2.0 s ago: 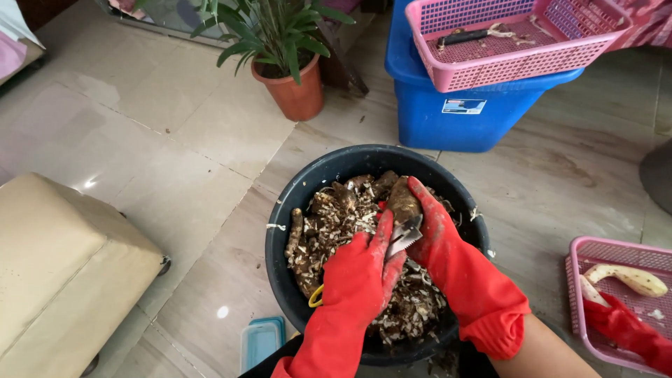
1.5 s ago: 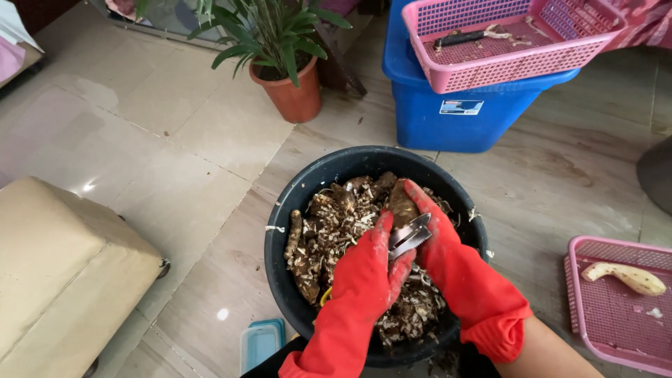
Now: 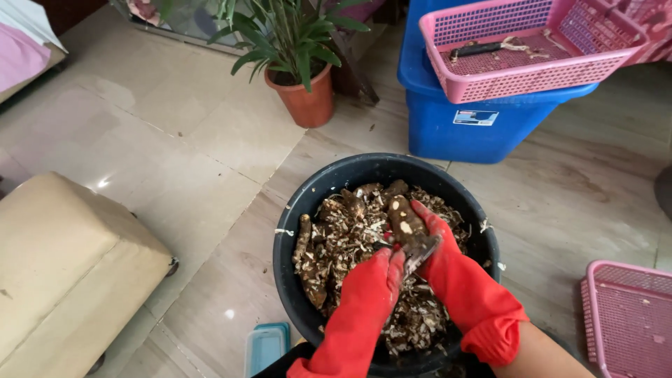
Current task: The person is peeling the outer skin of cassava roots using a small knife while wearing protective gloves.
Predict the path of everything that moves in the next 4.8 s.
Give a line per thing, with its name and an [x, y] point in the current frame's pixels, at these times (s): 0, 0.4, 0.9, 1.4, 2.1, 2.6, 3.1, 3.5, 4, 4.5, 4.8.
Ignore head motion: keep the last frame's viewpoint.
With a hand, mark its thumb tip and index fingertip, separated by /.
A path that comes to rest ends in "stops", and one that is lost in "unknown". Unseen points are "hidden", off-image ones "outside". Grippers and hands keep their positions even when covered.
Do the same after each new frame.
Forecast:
brown cassava root: [405, 222] [403, 237] [397, 239] [403, 235] [393, 243] [408, 218] [415, 222] [405, 222] [402, 240] [406, 237] [416, 224]
yellow-handled peeler knife: [416, 257] [398, 228] [376, 216] [383, 217] [367, 216] [418, 244] [423, 251] [411, 239] [390, 221] [390, 218] [430, 257]
left hand: [399, 255]/[398, 276] [380, 234]/[382, 243] [363, 216]/[356, 221] [372, 225]/[369, 227] [361, 219]/[352, 223] [401, 240]/[394, 253] [410, 252]/[397, 261] [398, 236]/[388, 247] [379, 223]/[372, 233] [396, 225]/[386, 238] [415, 253]/[403, 268]
right hand: [411, 205]/[403, 209] [401, 208]/[388, 217] [396, 207]/[386, 221] [404, 201]/[395, 212] [390, 211]/[383, 221] [414, 198]/[395, 206] [420, 203]/[406, 206] [412, 202]/[397, 213] [405, 201]/[394, 212] [409, 205]/[396, 211] [419, 203]/[405, 208]

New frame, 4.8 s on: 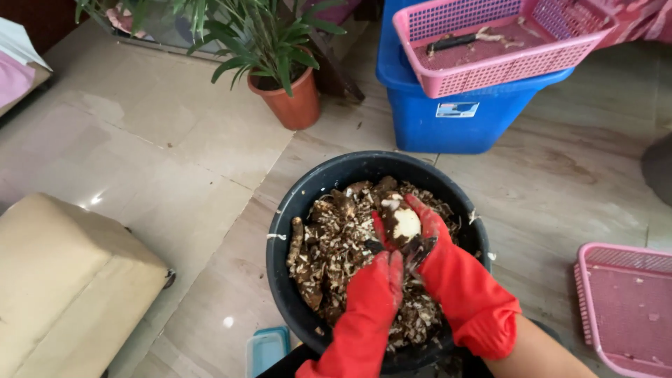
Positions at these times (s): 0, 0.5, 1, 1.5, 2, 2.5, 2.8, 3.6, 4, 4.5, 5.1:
brown cassava root: [400, 222] [395, 237] [390, 236] [394, 234] [393, 230] [401, 219] [389, 232] [391, 243] [394, 218] [391, 226] [395, 224]
yellow-handled peeler knife: [415, 254] [381, 229] [375, 220] [374, 227] [373, 223] [414, 258] [367, 214] [370, 221] [408, 254] [404, 255] [394, 247]
left hand: [398, 251]/[390, 266] [368, 231]/[357, 234] [361, 222]/[351, 226] [372, 233]/[362, 236] [363, 229]/[369, 237] [397, 256]/[393, 265] [353, 218]/[347, 222] [362, 224]/[354, 229] [388, 243]/[381, 244] [386, 242]/[378, 258] [376, 248]/[366, 244]
right hand: [402, 200]/[389, 206] [390, 204]/[381, 215] [387, 203]/[380, 204] [389, 203]/[379, 208] [390, 198]/[377, 207] [402, 193]/[391, 201] [385, 200]/[375, 211] [388, 211]/[378, 217] [391, 203]/[382, 205] [394, 198]/[381, 201] [400, 201]/[388, 210]

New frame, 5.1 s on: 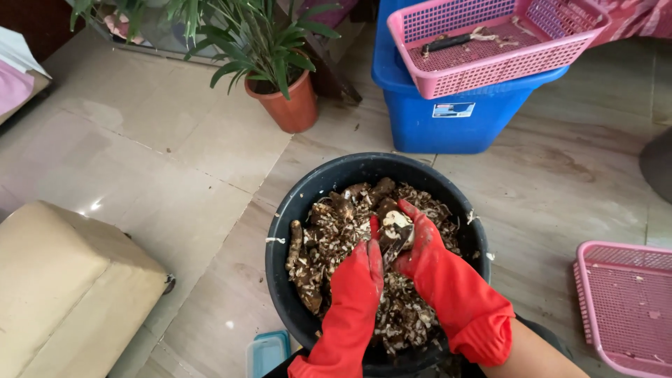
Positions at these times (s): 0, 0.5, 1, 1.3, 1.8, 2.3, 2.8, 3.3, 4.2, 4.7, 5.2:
brown cassava root: [394, 223] [399, 228] [417, 213] [394, 223] [400, 223] [391, 235] [391, 230] [395, 215] [385, 234] [391, 222] [387, 233]
yellow-handled peeler knife: [393, 246] [393, 245] [392, 239] [396, 237] [397, 247] [372, 215] [368, 216] [409, 251] [358, 221] [396, 249] [367, 218]
left hand: [375, 247]/[365, 243] [377, 249]/[367, 251] [379, 242]/[378, 257] [382, 234]/[376, 247] [382, 242]/[375, 253] [356, 219]/[360, 228] [353, 219]/[357, 229] [396, 252]/[389, 264] [340, 219]/[343, 228] [381, 249]/[374, 259] [352, 226]/[352, 233]
right hand: [398, 200]/[386, 209] [407, 206]/[396, 217] [428, 189]/[418, 197] [400, 195]/[388, 210] [406, 198]/[394, 209] [383, 204]/[376, 216] [388, 202]/[378, 208] [400, 198]/[391, 192] [380, 200]/[369, 211] [393, 199]/[379, 207] [381, 200]/[370, 212]

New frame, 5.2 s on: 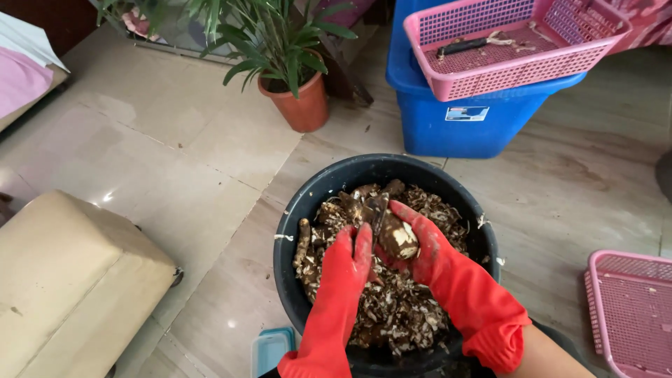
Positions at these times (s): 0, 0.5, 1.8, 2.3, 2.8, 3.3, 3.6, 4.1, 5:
brown cassava root: [397, 236] [401, 219] [399, 239] [401, 234] [394, 236] [400, 233] [401, 228] stops
yellow-handled peeler knife: [378, 220] [411, 248] [382, 236] [385, 241] [374, 232] [382, 246] [385, 249] [382, 235] [392, 250]
left hand: [364, 228]/[362, 236] [393, 251]/[396, 268] [414, 254]/[367, 232] [412, 250]/[382, 247] [410, 256]/[356, 227] [415, 253]/[369, 236] [411, 252]/[374, 240] [412, 249]/[369, 236] [413, 250]/[387, 252]
right hand: [392, 204]/[380, 215] [406, 197]/[391, 206] [387, 209]/[379, 211] [388, 204]/[384, 206] [393, 208]/[385, 215] [396, 208]/[389, 215] [395, 212]/[385, 211] [404, 205]/[392, 209] [414, 202]/[398, 215]

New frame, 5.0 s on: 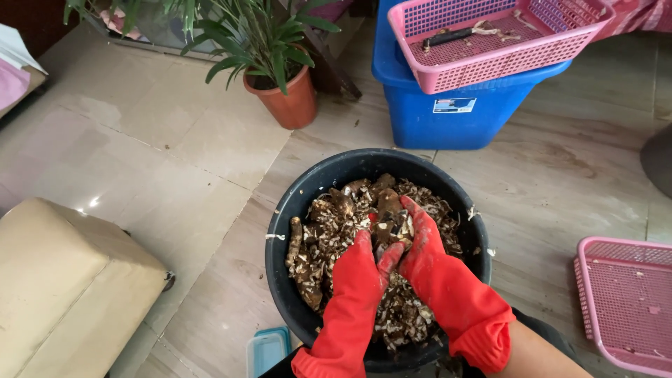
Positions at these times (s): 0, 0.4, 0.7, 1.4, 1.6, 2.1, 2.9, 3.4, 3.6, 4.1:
brown cassava root: [393, 218] [384, 224] [384, 223] [383, 223] [384, 223] [395, 223] [373, 276] [374, 255] [380, 235] [388, 212]
yellow-handled peeler knife: [382, 245] [373, 240] [378, 241] [379, 240] [379, 238] [386, 253] [354, 306] [359, 311] [348, 274] [397, 243]
left hand: [403, 244]/[377, 246] [394, 241]/[359, 233] [393, 244]/[368, 239] [396, 243]/[359, 231] [392, 246]/[359, 235] [400, 245]/[378, 250] [329, 288]/[354, 287] [340, 294]/[342, 291] [335, 261]/[354, 262] [396, 263]/[376, 221]
right hand: [402, 195]/[386, 210] [384, 194]/[380, 194] [388, 201]/[385, 200] [393, 205]/[389, 208] [395, 206]/[394, 208] [402, 201]/[404, 208] [365, 251]/[363, 263] [369, 229]/[366, 235] [385, 213]/[370, 220] [394, 197]/[376, 199]

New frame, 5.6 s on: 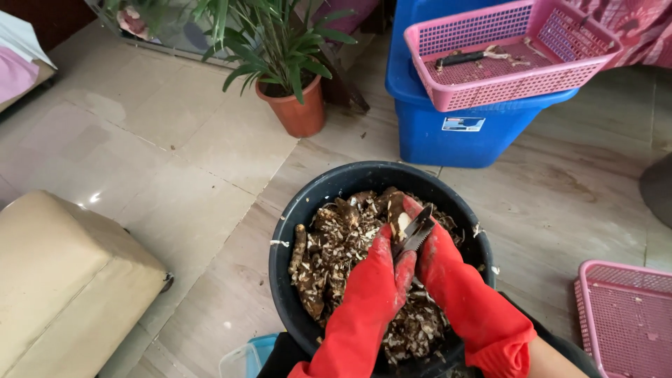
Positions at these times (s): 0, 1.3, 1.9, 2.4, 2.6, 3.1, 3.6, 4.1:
brown cassava root: [400, 218] [408, 219] [401, 225] [417, 220] [407, 234] [411, 232] [408, 238] [404, 242]
yellow-handled peeler knife: [412, 235] [409, 233] [398, 227] [409, 240] [402, 232] [398, 233] [400, 240] [399, 231]
left hand: [409, 253]/[391, 226] [400, 252]/[389, 219] [394, 238]/[396, 224] [398, 263]/[386, 221] [388, 256]/[380, 215] [386, 254]/[372, 214] [389, 259]/[368, 217] [392, 245]/[369, 206]
right hand: [410, 198]/[395, 203] [410, 198]/[398, 197] [405, 202]/[384, 206] [419, 196]/[404, 209] [409, 209]/[401, 216] [409, 207]/[398, 225] [407, 211]/[396, 210] [404, 218]/[384, 216]

